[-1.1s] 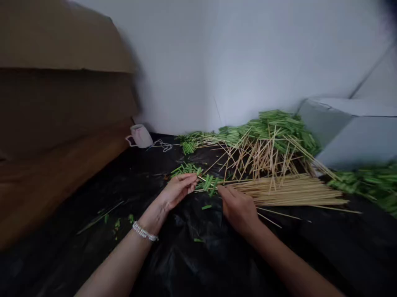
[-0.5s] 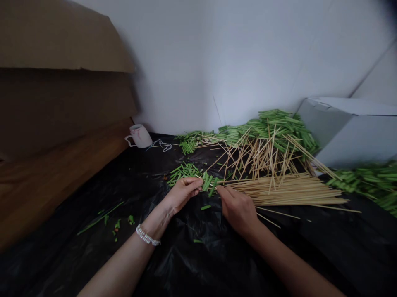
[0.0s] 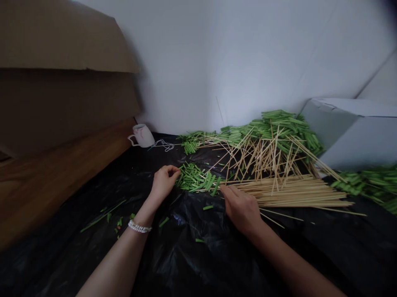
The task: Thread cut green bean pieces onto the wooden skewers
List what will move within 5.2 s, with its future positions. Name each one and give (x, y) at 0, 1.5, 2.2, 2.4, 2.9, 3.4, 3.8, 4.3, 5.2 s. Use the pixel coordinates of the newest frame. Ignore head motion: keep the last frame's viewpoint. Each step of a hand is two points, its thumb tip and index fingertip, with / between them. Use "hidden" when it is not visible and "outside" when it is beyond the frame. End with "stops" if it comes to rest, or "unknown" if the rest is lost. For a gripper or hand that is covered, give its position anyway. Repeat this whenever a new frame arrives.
cut green bean piece: (180, 169) (197, 172) (199, 172) (199, 173) (200, 173) (201, 175) (204, 178) hidden hidden
cut green bean piece: hidden hidden hidden hidden hidden hidden hidden (177, 171) (195, 172)
left hand: (179, 172)/(179, 173) (198, 177)/(199, 173) (198, 177)/(199, 174) (200, 178)/(200, 175) (200, 179)/(199, 178) (201, 180)/(200, 180) (204, 181)/(203, 181) (175, 175)/(176, 174) (198, 177)/(197, 172)

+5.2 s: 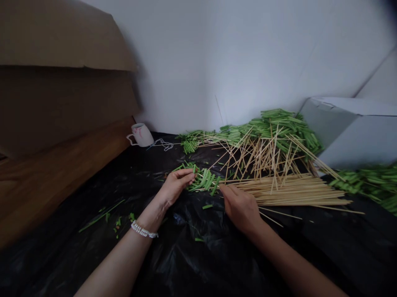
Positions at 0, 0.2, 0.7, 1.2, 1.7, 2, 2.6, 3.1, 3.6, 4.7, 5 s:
left hand: (197, 176)/(196, 172) (198, 177)/(197, 172) (198, 175)/(198, 174) (198, 175)/(197, 173) (200, 177)/(198, 174) (201, 179)/(198, 177) (185, 166)/(185, 166) (179, 178)/(180, 176) (190, 180)/(190, 179) (186, 181)/(188, 181) (182, 172)/(186, 172)

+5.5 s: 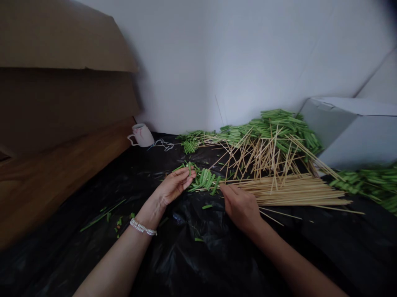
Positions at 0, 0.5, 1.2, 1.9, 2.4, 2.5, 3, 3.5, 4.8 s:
wooden skewer with many green bean pieces: (215, 183) (214, 183) (214, 183) (213, 185) (213, 184) (213, 182) (207, 166) (275, 124) (274, 140)
cut green bean piece: (190, 168) (196, 171) (198, 173) (198, 177) (199, 175) hidden hidden hidden hidden
left hand: (191, 173)/(192, 168) (196, 176)/(197, 174) (197, 177)/(197, 174) (199, 183)/(197, 180) (205, 184)/(203, 186) (201, 180)/(199, 182) (179, 161)/(177, 164) (183, 163)/(189, 163) (197, 174)/(201, 173)
right hand: (225, 192)/(218, 186) (225, 192)/(218, 186) (225, 193)/(218, 186) (225, 195)/(217, 191) (224, 193)/(216, 187) (226, 193)/(217, 185) (247, 180)/(238, 171) (262, 159)/(257, 161) (239, 181)/(237, 185)

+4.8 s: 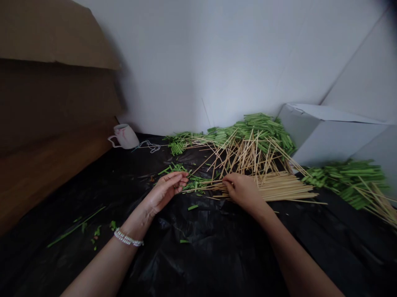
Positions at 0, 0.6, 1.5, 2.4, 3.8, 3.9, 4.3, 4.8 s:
left hand: (183, 176)/(187, 175) (184, 177)/(188, 175) (184, 177)/(188, 176) (184, 178)/(188, 176) (188, 190)/(190, 186) (187, 191)/(191, 188) (187, 188)/(195, 185) (192, 191)/(191, 192)
right hand: (224, 182)/(223, 186) (226, 182)/(227, 187) (253, 188)/(248, 190) (230, 184)/(226, 186) (217, 191)/(210, 183) (212, 193)/(212, 190) (210, 195)/(216, 199) (213, 188)/(217, 192)

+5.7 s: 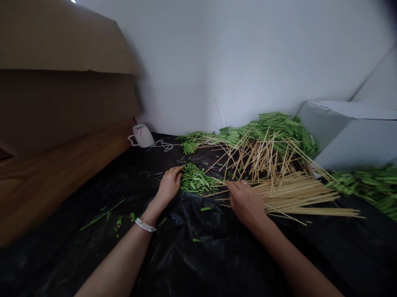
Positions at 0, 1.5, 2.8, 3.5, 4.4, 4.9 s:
wooden skewer: (225, 183) (220, 193) (216, 186) (214, 188) stops
cut green bean piece: hidden (160, 164) (196, 178) (196, 181) (199, 179) (201, 178)
left hand: (180, 174)/(185, 168) (162, 162)/(163, 163) (197, 178)/(199, 177) (197, 180)/(198, 179) (200, 182)/(199, 182) (201, 182)/(200, 181)
right hand: (233, 192)/(228, 189) (226, 199)/(220, 196) (231, 193)/(217, 182) (228, 195)/(215, 184) (226, 197)/(215, 187) (226, 197)/(217, 188)

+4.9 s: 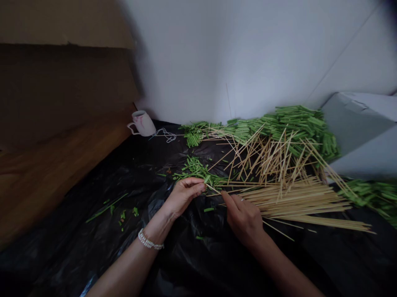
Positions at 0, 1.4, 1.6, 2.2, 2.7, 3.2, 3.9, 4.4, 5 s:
cut green bean piece: (206, 181) (208, 183) (208, 182) (205, 179) (206, 179) (209, 183) (216, 192) stops
left hand: (206, 185)/(204, 182) (209, 189)/(208, 186) (206, 185)/(205, 182) (204, 184)/(204, 181) (205, 185)/(205, 182) (209, 187)/(209, 186) (217, 194)/(217, 194) (187, 177)/(190, 176) (192, 174)/(191, 178)

